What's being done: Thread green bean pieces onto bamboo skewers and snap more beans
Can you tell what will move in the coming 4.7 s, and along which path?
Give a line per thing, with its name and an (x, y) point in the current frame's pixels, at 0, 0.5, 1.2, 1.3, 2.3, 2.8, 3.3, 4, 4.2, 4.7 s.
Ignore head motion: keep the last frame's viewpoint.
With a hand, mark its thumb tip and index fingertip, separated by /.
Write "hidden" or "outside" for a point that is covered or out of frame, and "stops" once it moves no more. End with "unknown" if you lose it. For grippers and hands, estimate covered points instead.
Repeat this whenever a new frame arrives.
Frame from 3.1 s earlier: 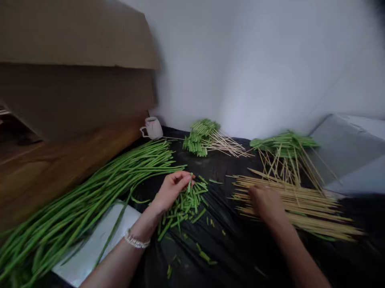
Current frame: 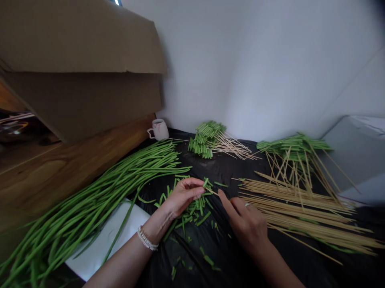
bamboo skewer: (269, 223) (276, 234) (273, 233) (274, 235) (251, 213) (257, 214) (256, 213) (255, 217) stops
green bean piece: (205, 184) (207, 188) (207, 187) (207, 187) (203, 183) (226, 192) (225, 191) (222, 194) stops
green bean piece: hidden hidden hidden hidden hidden hidden (203, 182) (195, 176) stops
left hand: (205, 190)/(204, 185) (207, 193)/(204, 188) (207, 193)/(205, 189) (208, 194)/(205, 190) (206, 191)/(203, 190) (210, 194)/(211, 192) (203, 184)/(203, 182) (196, 178)/(196, 174) stops
right hand: (233, 206)/(219, 192) (231, 207)/(218, 193) (231, 207)/(219, 193) (230, 208)/(219, 194) (229, 206)/(221, 194) (236, 201)/(229, 190) (237, 201)/(229, 191) (234, 204)/(225, 194) stops

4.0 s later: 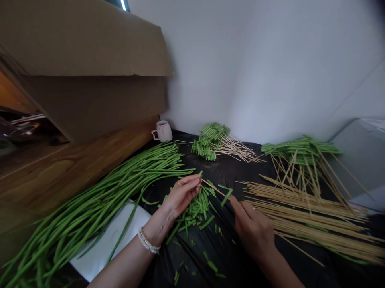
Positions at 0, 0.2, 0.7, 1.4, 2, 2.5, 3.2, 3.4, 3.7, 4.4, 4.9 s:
green bean piece: (227, 197) (226, 198) (227, 198) (225, 200) (219, 201) (228, 195) (227, 198) stops
green bean piece: (199, 178) (201, 178) (200, 177) (201, 179) (216, 197) (225, 194) stops
green bean piece: hidden hidden hidden hidden hidden hidden hidden (188, 172) (196, 173) (200, 177) (200, 176)
left hand: (201, 180)/(200, 176) (201, 181)/(200, 177) (200, 181)/(199, 177) (201, 184)/(201, 181) (215, 199)/(213, 197) (184, 178)/(189, 177) (181, 182)/(184, 182) (186, 176)/(188, 174) (196, 177)/(197, 176) (199, 180)/(203, 179) (200, 180)/(202, 179)

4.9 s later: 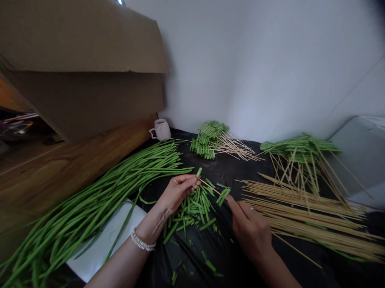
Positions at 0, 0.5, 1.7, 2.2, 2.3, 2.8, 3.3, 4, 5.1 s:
bamboo skewer: (259, 223) (261, 228) (258, 221) (257, 221) (257, 221) (258, 223) (258, 226) (258, 221) (279, 215)
green bean piece: (224, 197) (222, 200) (226, 196) (225, 197) (225, 197) (224, 197) (223, 200) (226, 196) (247, 184)
green bean piece: (221, 195) (220, 198) (223, 194) (222, 196) (222, 196) (222, 195) (221, 198) (223, 195) (245, 182)
green bean piece: (198, 175) (202, 179) (221, 192) (220, 193) (220, 193) (219, 193) (218, 196) (221, 193) (243, 180)
green bean piece: hidden hidden hidden (194, 176) (194, 177) (197, 176) (201, 179) (218, 192) (240, 180)
left hand: (198, 179)/(200, 178) (203, 185)/(204, 186) (183, 178)/(186, 179) (195, 179)/(196, 175) (195, 179)/(196, 176) (197, 181)/(197, 177) (200, 185)/(200, 182) (212, 197)/(213, 191) (222, 191)/(221, 191)
right hand: (236, 207)/(227, 196) (234, 209)/(226, 198) (236, 206)/(228, 196) (236, 207)/(227, 197) (236, 208)/(227, 196) (236, 208)/(227, 197) (236, 211)/(224, 196) (236, 206)/(228, 195) (254, 194)/(250, 184)

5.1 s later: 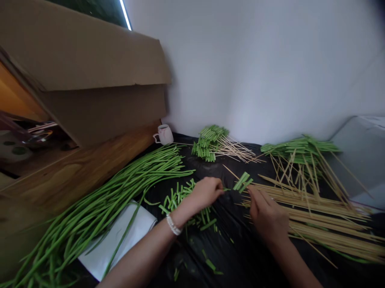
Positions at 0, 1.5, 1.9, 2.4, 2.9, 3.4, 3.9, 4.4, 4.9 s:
bamboo skewer: (277, 214) (263, 218) (264, 219) (264, 219) (264, 220) (264, 220) (263, 221) (264, 224) (263, 220)
green bean piece: (246, 185) (230, 195) (229, 195) (229, 194) (229, 195) (228, 195) (227, 196) stops
green bean piece: (244, 183) (227, 193) (227, 193) (226, 193) (226, 193) (226, 193) (224, 194) stops
green bean piece: (242, 182) (225, 191) (224, 192) (225, 192) (225, 193) (224, 193) (223, 193) stops
green bean piece: (239, 181) (223, 190) (222, 191) (222, 190) (222, 191) (222, 191) (220, 192) stops
green bean piece: (226, 190) (202, 178) (201, 178) (202, 178) (202, 178) (201, 179) (202, 179) (207, 181) (215, 192)
left hand: (222, 193)/(221, 192) (203, 178)/(205, 176) (201, 178)/(205, 177) (202, 178)/(204, 176) (201, 178)/(204, 176) (202, 179)/(204, 177) (203, 180)/(203, 180) (209, 185)/(209, 186) (216, 191)/(216, 192)
right hand: (253, 195)/(249, 185) (241, 204)/(232, 194) (240, 204)/(231, 194) (240, 204)/(231, 194) (240, 204)/(231, 194) (239, 204)/(231, 194) (238, 205)/(229, 195) stops

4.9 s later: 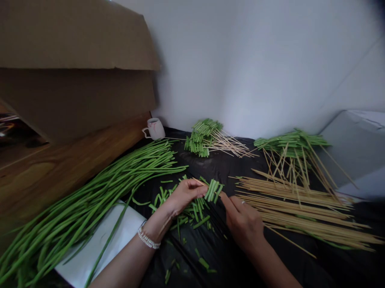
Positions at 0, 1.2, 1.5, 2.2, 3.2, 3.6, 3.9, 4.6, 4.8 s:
green bean piece: (218, 194) (223, 192) (223, 192) (223, 192) (222, 192) (221, 193) (221, 193) (226, 188) (225, 190)
green bean piece: (216, 192) (221, 190) (221, 190) (220, 190) (220, 191) (219, 191) (218, 191) (223, 187) (223, 188)
green bean piece: (214, 191) (219, 189) (219, 189) (218, 189) (218, 189) (217, 190) (216, 190) (222, 185) (221, 187)
green bean piece: (212, 190) (216, 187) (217, 187) (215, 187) (215, 187) (214, 189) (214, 189) (219, 184) (219, 185)
green bean piece: (209, 189) (213, 186) (214, 186) (213, 186) (213, 187) (212, 188) (212, 188) (217, 182) (216, 184)
green bean piece: hidden (195, 172) (196, 172) (196, 173) (196, 173) (196, 174) (197, 175) (215, 180) (214, 182)
left hand: (209, 188)/(209, 189) (195, 174)/(197, 172) (196, 174)/(198, 173) (194, 174)/(197, 171) (196, 176)/(198, 173) (196, 177)/(198, 175) (197, 179)/(199, 178) (187, 172)/(188, 171) (192, 181)/(192, 179)

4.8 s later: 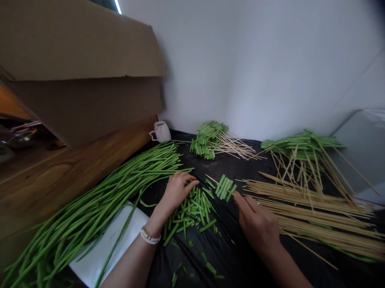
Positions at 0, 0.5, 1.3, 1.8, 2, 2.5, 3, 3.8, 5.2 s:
green bean piece: hidden hidden (200, 177) (202, 177) (203, 177) (202, 177) (212, 188) (215, 184) (212, 188)
left hand: (198, 183)/(198, 182) (201, 184)/(200, 184) (201, 177)/(204, 176) (202, 178)/(204, 177) (203, 180)/(203, 177) (203, 179)/(204, 180) (213, 188)/(212, 190) (193, 183)/(196, 181) (202, 180)/(202, 179)
right hand: (242, 202)/(234, 192) (242, 203)/(232, 193) (240, 203)/(231, 193) (241, 204)/(231, 194) (239, 205)/(230, 195) (238, 205)/(229, 196) (237, 206)/(228, 196) (240, 204)/(232, 193) (237, 206)/(229, 196)

